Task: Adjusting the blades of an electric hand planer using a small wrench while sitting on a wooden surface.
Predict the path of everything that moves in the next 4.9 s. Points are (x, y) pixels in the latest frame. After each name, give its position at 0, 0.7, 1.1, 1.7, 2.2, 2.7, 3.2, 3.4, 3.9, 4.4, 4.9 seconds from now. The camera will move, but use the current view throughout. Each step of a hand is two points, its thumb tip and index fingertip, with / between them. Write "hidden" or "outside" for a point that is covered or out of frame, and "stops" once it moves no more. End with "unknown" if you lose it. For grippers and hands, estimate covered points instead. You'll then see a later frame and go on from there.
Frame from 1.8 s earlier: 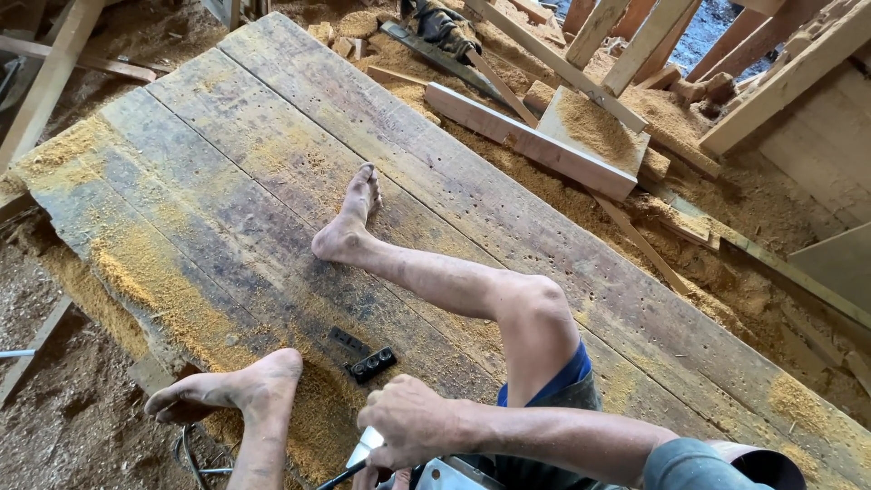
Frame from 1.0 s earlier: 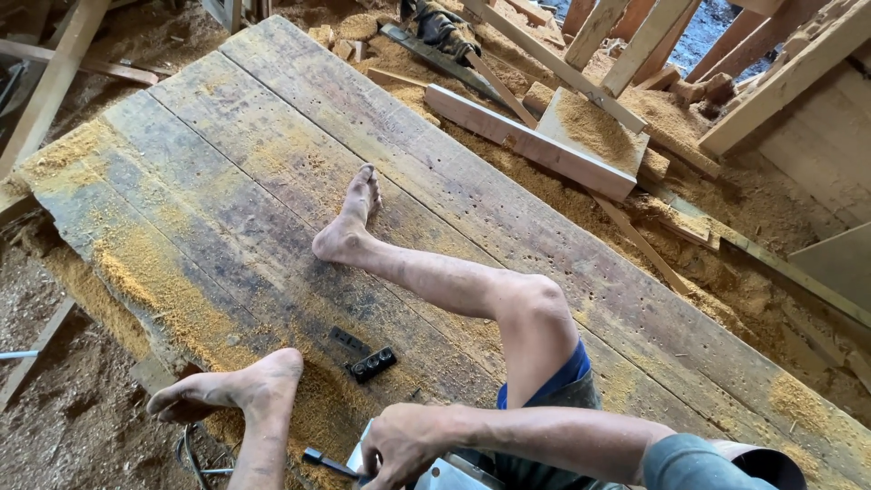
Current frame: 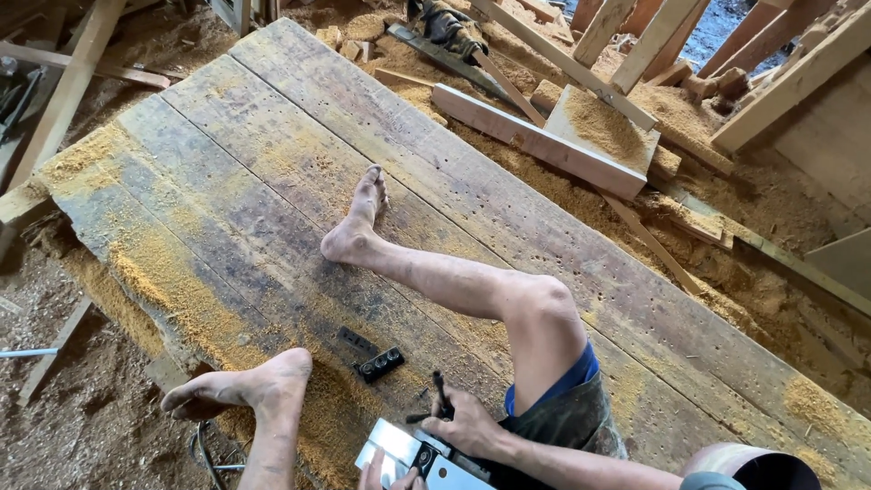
left hand: (407, 481)/(396, 473) (416, 472)/(412, 464) (418, 469)/(404, 460) (419, 468)/(406, 480) (421, 476)/(411, 480) (417, 472)/(401, 483) (416, 474)/(411, 472) (415, 468)/(399, 467) (413, 469)/(404, 482) (419, 471)/(403, 470) (425, 470)/(412, 486)

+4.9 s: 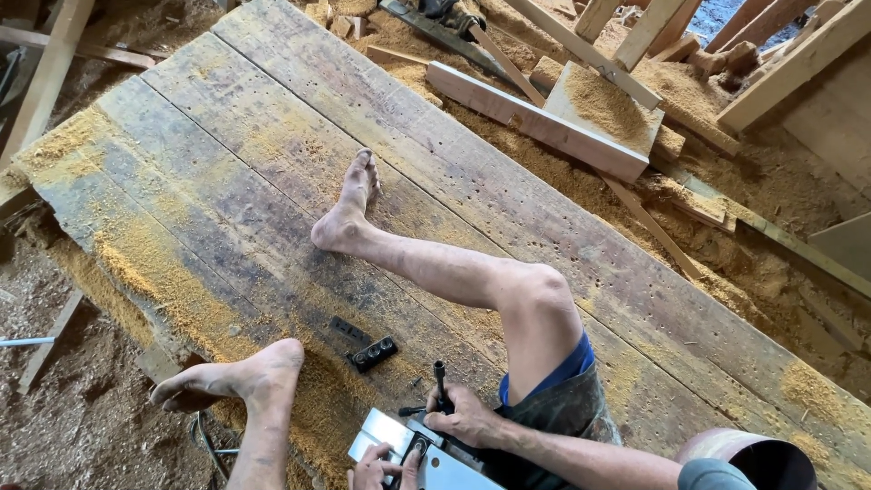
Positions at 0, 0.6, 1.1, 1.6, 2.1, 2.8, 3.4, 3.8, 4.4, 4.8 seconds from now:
black Y-shaped socket wrench: (442, 400) (443, 403) (441, 404) (442, 403) (440, 402) (457, 389) stops
teal electric planer with silver sole: (423, 455) (423, 456) (423, 459) (423, 459) (423, 457) (454, 477) stops
left hand: (420, 457)/(407, 471) (411, 465)/(404, 469) (420, 462)/(403, 464) (412, 469)/(402, 460) (416, 460)/(409, 467) (420, 450)/(409, 455) (427, 436)/(403, 452) (426, 437)/(407, 454) (421, 437)/(408, 449) (421, 440)/(410, 446)
right hand: (429, 422)/(431, 413) (429, 423)/(432, 414) (429, 424)/(429, 415) (429, 425)/(430, 416) (428, 423)/(429, 414) (444, 414)/(445, 403) (440, 411)/(443, 399) stops

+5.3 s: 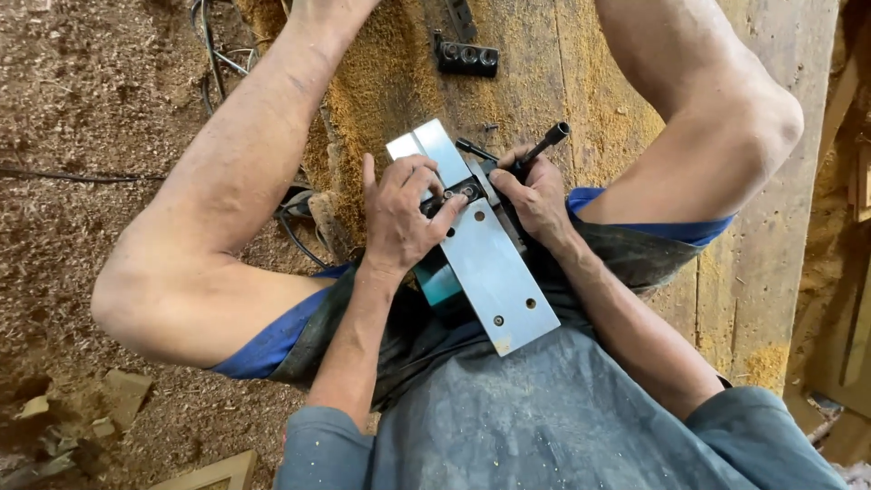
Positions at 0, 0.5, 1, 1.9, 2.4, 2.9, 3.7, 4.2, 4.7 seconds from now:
black Y-shaped socket wrench: (521, 162) (516, 158) (489, 145) (472, 192) (477, 164) (434, 172) (453, 159) (436, 123) (413, 152)
teal electric planer with silver sole: (471, 240) (468, 241) (461, 241) (463, 246) (449, 245) (444, 243) (446, 234) (439, 239) (455, 232)
small dark blade bolt: (430, 200) (411, 105) (377, 86) stops
left hand: (467, 194)/(440, 194) (437, 101)/(418, 104) (443, 187)/(467, 174) (476, 185)/(461, 184) (466, 189)/(464, 181) (454, 180)/(446, 177) (460, 179)/(452, 181) (452, 168)/(444, 164) (429, 185)/(434, 177)
right hand: (489, 175)/(499, 164) (500, 168)/(495, 162) (488, 162)/(500, 173) (485, 125)/(477, 87) (482, 134)/(453, 139) (453, 139)/(424, 149) (445, 152)/(428, 147) (427, 139)/(423, 142) (422, 147)/(418, 132)

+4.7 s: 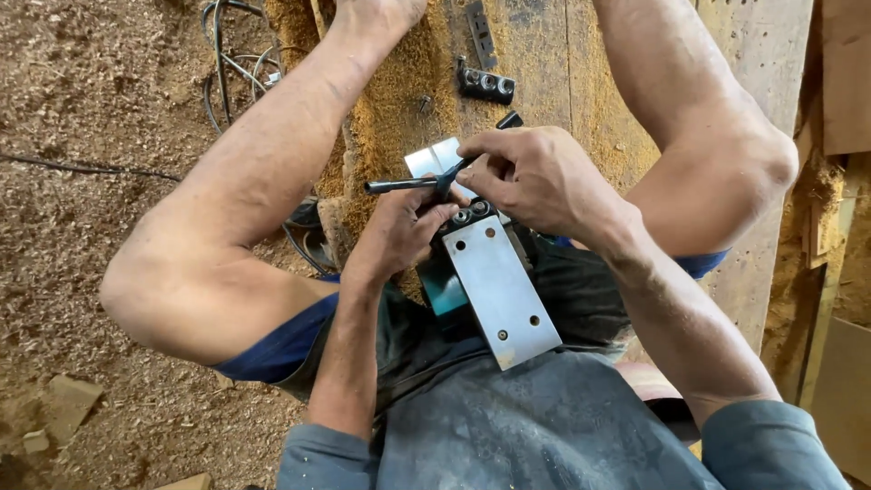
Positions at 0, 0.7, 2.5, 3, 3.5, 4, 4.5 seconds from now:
black Y-shaped socket wrench: (449, 177) (438, 166) (403, 204) (426, 227) (449, 239) (439, 243) (569, 121)
teal electric planer with silver sole: (479, 257) (474, 264) (454, 264) (483, 278) (491, 285) (489, 299) (490, 253)
left hand: (456, 210)/(461, 203) (452, 221)/(450, 201) outside outside outside outside (427, 219)/(422, 182)
right hand: (469, 171)/(461, 157) (438, 185)/(455, 199) (468, 162)/(479, 98) (502, 190)/(508, 124) (504, 191)/(474, 187) (462, 242)/(438, 223) (550, 172)/(536, 124)

